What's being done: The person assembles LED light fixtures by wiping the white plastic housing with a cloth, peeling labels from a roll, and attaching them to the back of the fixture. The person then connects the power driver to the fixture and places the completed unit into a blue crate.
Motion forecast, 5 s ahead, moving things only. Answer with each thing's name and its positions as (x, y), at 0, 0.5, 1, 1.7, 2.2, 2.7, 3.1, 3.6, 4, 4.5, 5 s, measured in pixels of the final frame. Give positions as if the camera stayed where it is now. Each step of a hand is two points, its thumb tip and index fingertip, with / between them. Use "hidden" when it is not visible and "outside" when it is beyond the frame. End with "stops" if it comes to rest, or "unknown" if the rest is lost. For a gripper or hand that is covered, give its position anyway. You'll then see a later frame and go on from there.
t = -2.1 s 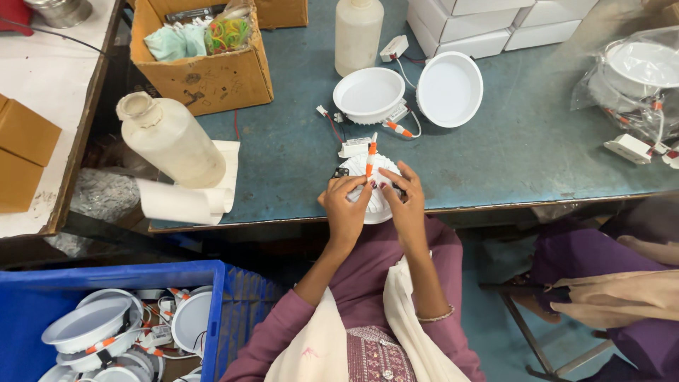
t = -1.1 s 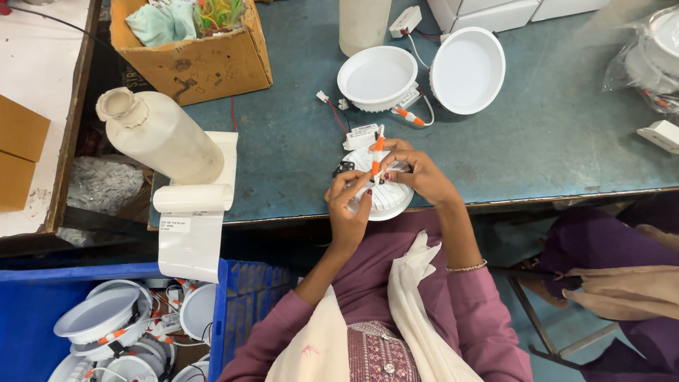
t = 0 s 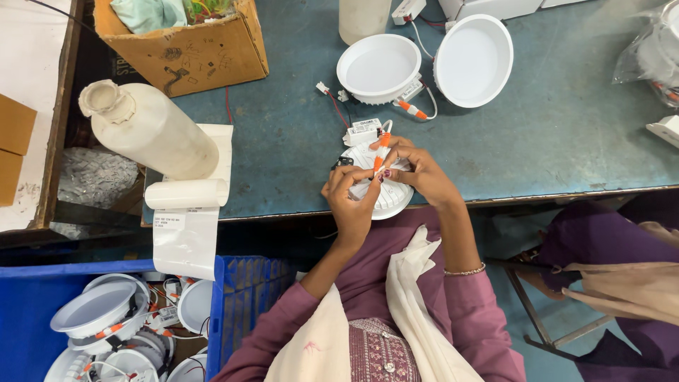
white round LED downlight with driver: (379, 184) (377, 182) (379, 180) (431, 175) (591, 116) (611, 50) (610, 63) stops
left hand: (380, 180)/(374, 174) (379, 178)/(372, 176) (365, 164)/(361, 155) (368, 147)/(381, 155) (369, 171)/(375, 169) (349, 177)/(352, 170) (357, 179)/(359, 172) (351, 169)/(354, 165) outside (141, 189)/(115, 178) (77, 239)/(134, 214)
right hand: (383, 176)/(386, 175) (394, 157)/(390, 149) (422, 196)/(419, 202) (438, 208)/(439, 198) (567, 164)/(569, 152) (592, 90)/(621, 63) (540, 162)/(534, 137) (448, 155)/(441, 150) (434, 151)/(424, 154) (426, 142)/(418, 145) (223, 241)/(187, 215)

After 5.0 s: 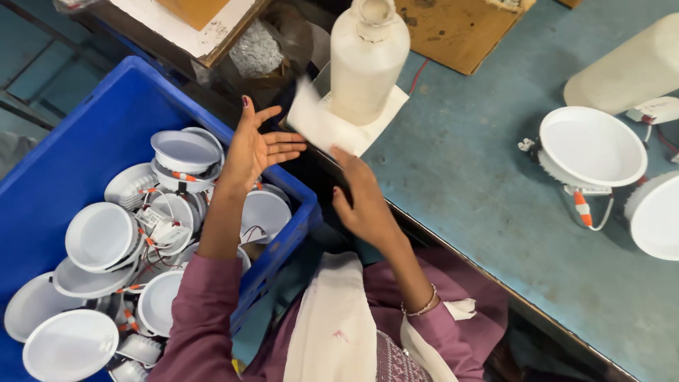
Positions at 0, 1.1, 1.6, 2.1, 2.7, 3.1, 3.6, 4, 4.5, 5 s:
white round LED downlight with driver: (591, 149) (591, 149) (591, 149) (591, 149) (591, 149) (591, 149) (591, 149) (579, 134) (571, 253) (538, 270)
white label roll with backing strip: (324, 122) (313, 106) (324, 102) (345, 105) (316, 117) stops
small white printed label: hidden (309, 130) (313, 125) (341, 121) (503, 256) (537, 295) (650, 366) outside outside (585, 350)
left hand: (242, 101)/(280, 109) (293, 147)/(290, 98) (300, 138)/(292, 87) (290, 147)/(282, 96) (488, 243)/(491, 255) (521, 289)/(523, 284) (566, 231)/(595, 223) (618, 177)/(616, 176) (634, 210)/(622, 198) (547, 268)/(539, 253)
right hand: (340, 191)/(335, 150) (304, 145)/(303, 130) (305, 137)/(307, 129) (358, 129)/(354, 126) (514, 263)/(578, 281) (560, 319)/(569, 300) outside outside outside (607, 372)/(602, 363)

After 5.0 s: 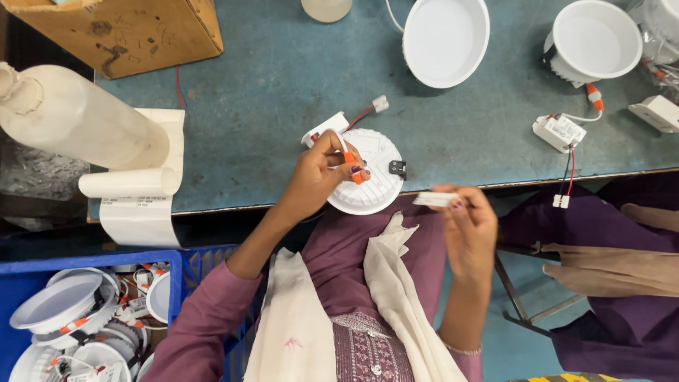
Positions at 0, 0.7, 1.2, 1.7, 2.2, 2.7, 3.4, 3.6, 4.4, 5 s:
small white printed label: (435, 199) (404, 166) (391, 179) (363, 188) (359, 183) (359, 182) (356, 179) (356, 180) (351, 178) hidden
left hand: (359, 167)/(348, 161) (369, 161)/(366, 147) (358, 160)/(348, 141) (345, 192)/(343, 180) (340, 187)/(338, 181) (341, 185)/(339, 179) (346, 178)/(343, 169) (346, 177)/(342, 168) (347, 172)/(340, 166) (345, 178)/(332, 171)
right hand: (455, 203)/(452, 198) (421, 162)/(417, 165) (409, 179)/(407, 182) (380, 184)/(380, 185) (375, 181)/(377, 182) (374, 178)/(376, 177) (367, 174)/(368, 171) (365, 174)/(366, 171) (356, 173)/(359, 165) (369, 173)/(367, 158)

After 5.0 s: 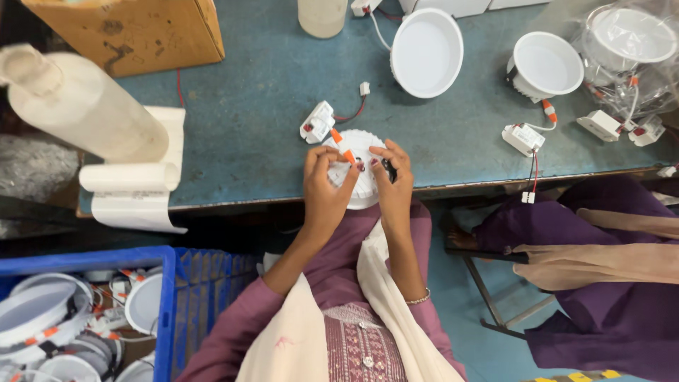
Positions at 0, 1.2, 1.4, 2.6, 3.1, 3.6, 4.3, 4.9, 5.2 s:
white round LED downlight with driver: (356, 169) (358, 173) (357, 172) (378, 168) (519, 137) (618, 35) (498, 16) (499, 1) (499, 1)
white round LED downlight with driver: (426, 53) (426, 53) (426, 53) (426, 53) (426, 53) (426, 53) (426, 53) (417, 26) outside
small white printed label: hidden (348, 178) (345, 176) (346, 179) (468, 137) hidden hidden hidden hidden
left hand: (355, 166)/(343, 160) (339, 179)/(338, 165) (338, 180)/(336, 168) (342, 179)/(335, 146) (462, 174)/(457, 145) (376, 147)/(381, 137) (386, 156)/(388, 147) (388, 149)/(388, 139) (388, 143)/(372, 123)
right hand: (374, 164)/(372, 150) (359, 181)/(347, 170) (353, 159)/(345, 155) (412, 182)/(413, 189) (501, 181)/(501, 170) (584, 102)/(596, 77) (489, 63)/(487, 52) (436, 61)/(439, 50) (450, 60)/(469, 28)

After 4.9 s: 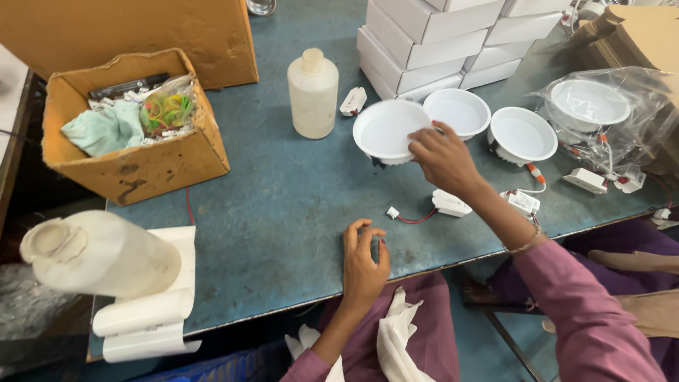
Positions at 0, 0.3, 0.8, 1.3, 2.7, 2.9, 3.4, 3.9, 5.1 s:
white round LED downlight with driver: (392, 132) (402, 128) (483, 199) (367, 272) (364, 264) stops
left hand: (382, 244)/(380, 234) (381, 241)/(363, 223) (365, 249)/(356, 241) (354, 180)/(344, 178) (125, 337)/(83, 345) (139, 338)/(119, 346) outside/(155, 340) (202, 325)/(189, 315) (191, 323)/(196, 310)
right hand: (414, 157)/(415, 149) (428, 174)/(441, 151) (495, 220)/(509, 200) (393, 284)/(377, 276) (196, 350)/(176, 343) (184, 338)/(165, 329) (178, 338)/(165, 325) (197, 328)/(179, 317) (190, 320)/(182, 314)

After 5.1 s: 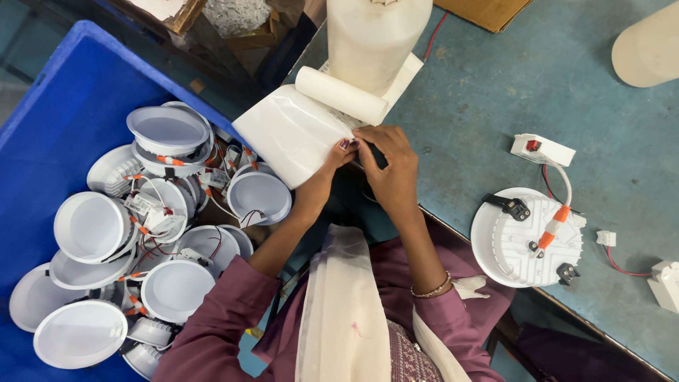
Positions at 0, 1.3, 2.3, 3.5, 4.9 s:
white label roll with backing strip: (339, 98) (336, 97) (336, 101) (335, 94) (336, 121)
left hand: (343, 144)/(349, 137) (340, 143)/(352, 137) (343, 144)/(352, 137) (335, 138)/(344, 132) (324, 155)/(335, 148)
right hand: (358, 143)/(358, 132) (362, 140)/(364, 132) (358, 141)/(359, 136) (351, 148)/(348, 127) (364, 159)/(350, 144)

